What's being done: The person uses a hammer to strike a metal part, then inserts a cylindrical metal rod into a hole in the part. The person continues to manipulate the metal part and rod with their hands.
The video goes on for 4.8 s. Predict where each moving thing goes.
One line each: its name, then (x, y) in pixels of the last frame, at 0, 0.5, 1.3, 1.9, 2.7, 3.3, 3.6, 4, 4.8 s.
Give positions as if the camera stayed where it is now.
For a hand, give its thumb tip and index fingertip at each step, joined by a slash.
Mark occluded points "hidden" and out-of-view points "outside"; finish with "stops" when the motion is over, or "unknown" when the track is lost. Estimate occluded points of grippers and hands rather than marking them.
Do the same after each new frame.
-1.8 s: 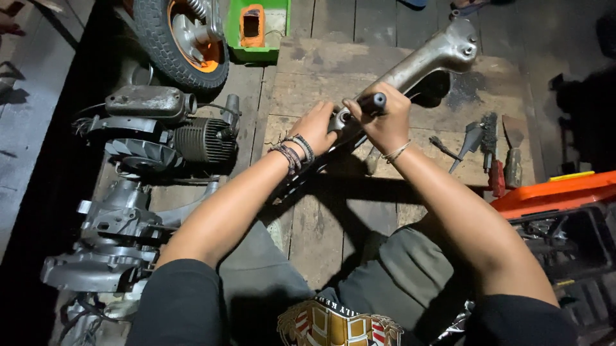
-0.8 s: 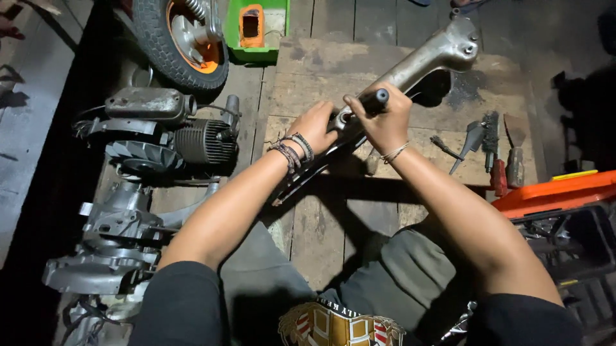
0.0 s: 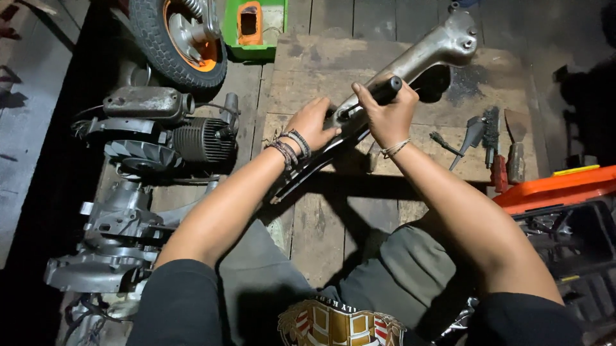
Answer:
black-handled screwdriver: (377, 96) (344, 117) (338, 92) (351, 95) (347, 100) (353, 95) (345, 103) (347, 98) (346, 81)
left hand: (339, 131)/(333, 112) (333, 130)/(332, 109) (330, 129)/(333, 109) (327, 128)/(331, 107) (337, 124)/(337, 106) (342, 124)/(336, 104) (339, 126)/(334, 103) (331, 130)/(335, 97) (336, 128)/(332, 108)
right hand: (356, 82)/(370, 91) (333, 121)/(346, 112) (335, 103)/(337, 83) (337, 90)/(352, 95) (341, 116)/(350, 99) (348, 108)/(355, 86) (343, 114)/(350, 102) (341, 105)/(354, 99) (341, 92)/(350, 77)

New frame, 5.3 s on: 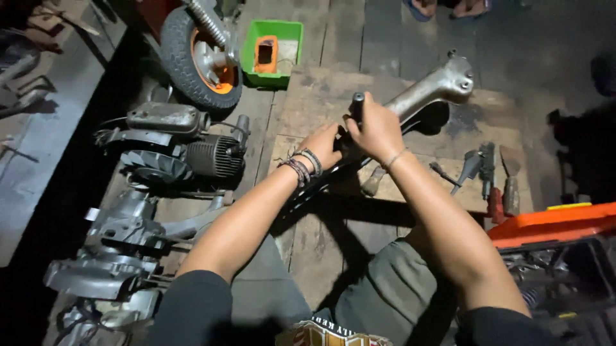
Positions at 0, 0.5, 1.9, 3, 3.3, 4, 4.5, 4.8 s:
black-handled screwdriver: (355, 111) (352, 113) (363, 120) (359, 123) (358, 128) (345, 120) (357, 121) (365, 121)
left hand: (341, 152)/(338, 125) (339, 153)/(343, 129) (342, 155)/(340, 134) (344, 152)/(345, 132) (344, 152)/(339, 129) (335, 152)/(342, 133) stops
right hand: (349, 123)/(362, 100) (347, 123)/(361, 98) (354, 127)/(362, 114) (353, 127)/(365, 122) (350, 130)/(364, 126) (340, 133)/(349, 104) (349, 131)/(362, 116) (352, 126)/(369, 111)

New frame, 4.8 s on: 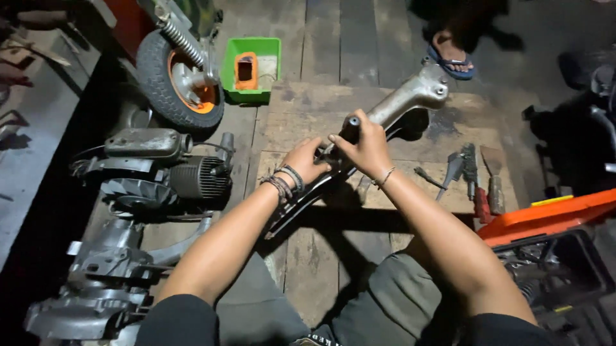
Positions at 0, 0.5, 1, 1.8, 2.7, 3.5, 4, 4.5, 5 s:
black-handled screwdriver: (345, 133) (361, 131) (368, 129) (356, 182) (363, 165) (361, 166) (360, 166) (362, 168) (352, 139)
right hand: (332, 139)/(347, 123) (350, 122)/(355, 124) (359, 120)/(365, 125) (346, 185)/(345, 178) (351, 165)/(347, 159) (349, 165)/(347, 160) (347, 163)/(346, 160) (347, 167)/(347, 163) (342, 141)/(344, 136)

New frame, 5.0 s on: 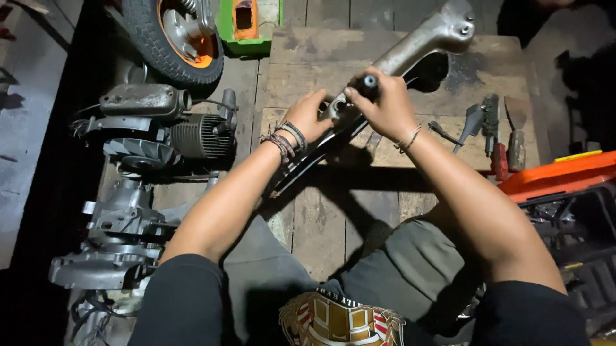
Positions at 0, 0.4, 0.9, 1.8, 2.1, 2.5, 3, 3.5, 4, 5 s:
black-handled screwdriver: (362, 88) (418, 72) (349, 98) (346, 83) (346, 84) (342, 86) (340, 82) (343, 79) (349, 78) (350, 83)
left hand: (335, 124)/(330, 100) (339, 122)/(332, 98) (336, 121)/(333, 103) (331, 119)/(332, 99) (330, 119)/(330, 100) (330, 111)/(331, 101) (328, 111)/(331, 101) (323, 115)/(332, 101) (328, 117)/(331, 98) (333, 120)/(330, 101)
right hand: (350, 91)/(352, 85) (409, 58)/(417, 62) (343, 106)/(345, 88) (340, 97)/(348, 80) (337, 94)/(349, 79) (334, 98)/(345, 90) (332, 91)/(342, 78) (337, 85)/(351, 57) (344, 88)/(354, 73) (337, 87)/(347, 85)

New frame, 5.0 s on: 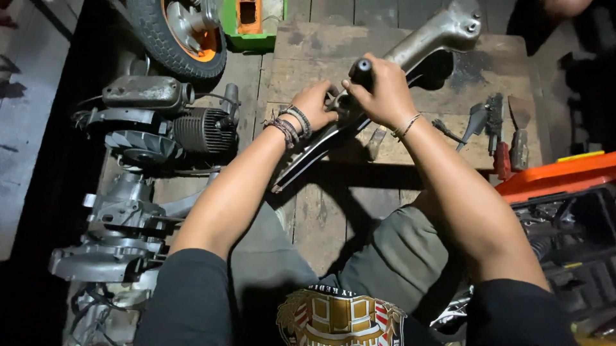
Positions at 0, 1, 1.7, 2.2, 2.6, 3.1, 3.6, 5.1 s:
silver metal forked swingarm: (369, 88) (367, 87) (363, 85) (352, 87) (350, 84) (348, 81) (337, 88) (336, 83)
black-handled screwdriver: (358, 76) (474, 48) (457, 62) (443, 63) (429, 66) (418, 67) (387, 60) (376, 104)
left hand: (338, 115)/(335, 95) (343, 117)/(334, 91) (330, 99)/(318, 76) (313, 89)/(303, 87) (306, 88)/(304, 93) (302, 86)/(297, 95) (249, 100)/(244, 92) (318, 135)/(322, 105)
right hand: (345, 81)/(355, 79) (482, 27)/(486, 34) (455, 46)/(464, 62) (439, 51)/(448, 61) (419, 57)/(430, 66) (407, 63)/(415, 65) (378, 59)/(382, 53) (376, 111)/(379, 105)

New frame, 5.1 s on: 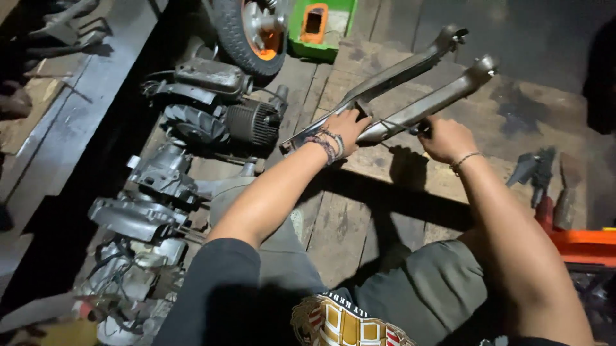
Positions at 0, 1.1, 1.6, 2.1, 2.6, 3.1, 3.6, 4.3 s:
black-handled screwdriver: (421, 129) (423, 131) (421, 130) (421, 142) (413, 144) (404, 148) (399, 160) (399, 160)
left hand: (356, 147)/(367, 119) (357, 146)/(361, 132) (356, 147)/(363, 132) (356, 146)/(363, 131) (357, 145)/(363, 130) (358, 146)/(369, 126) (353, 151)/(372, 124) (355, 161)/(372, 128)
right hand: (419, 135)/(423, 130) (424, 137)/(428, 132) (421, 135)/(424, 127) (423, 144)/(422, 143) (414, 148)/(413, 146) (403, 162)/(398, 147) (395, 164)/(391, 153) (398, 170)/(387, 145)

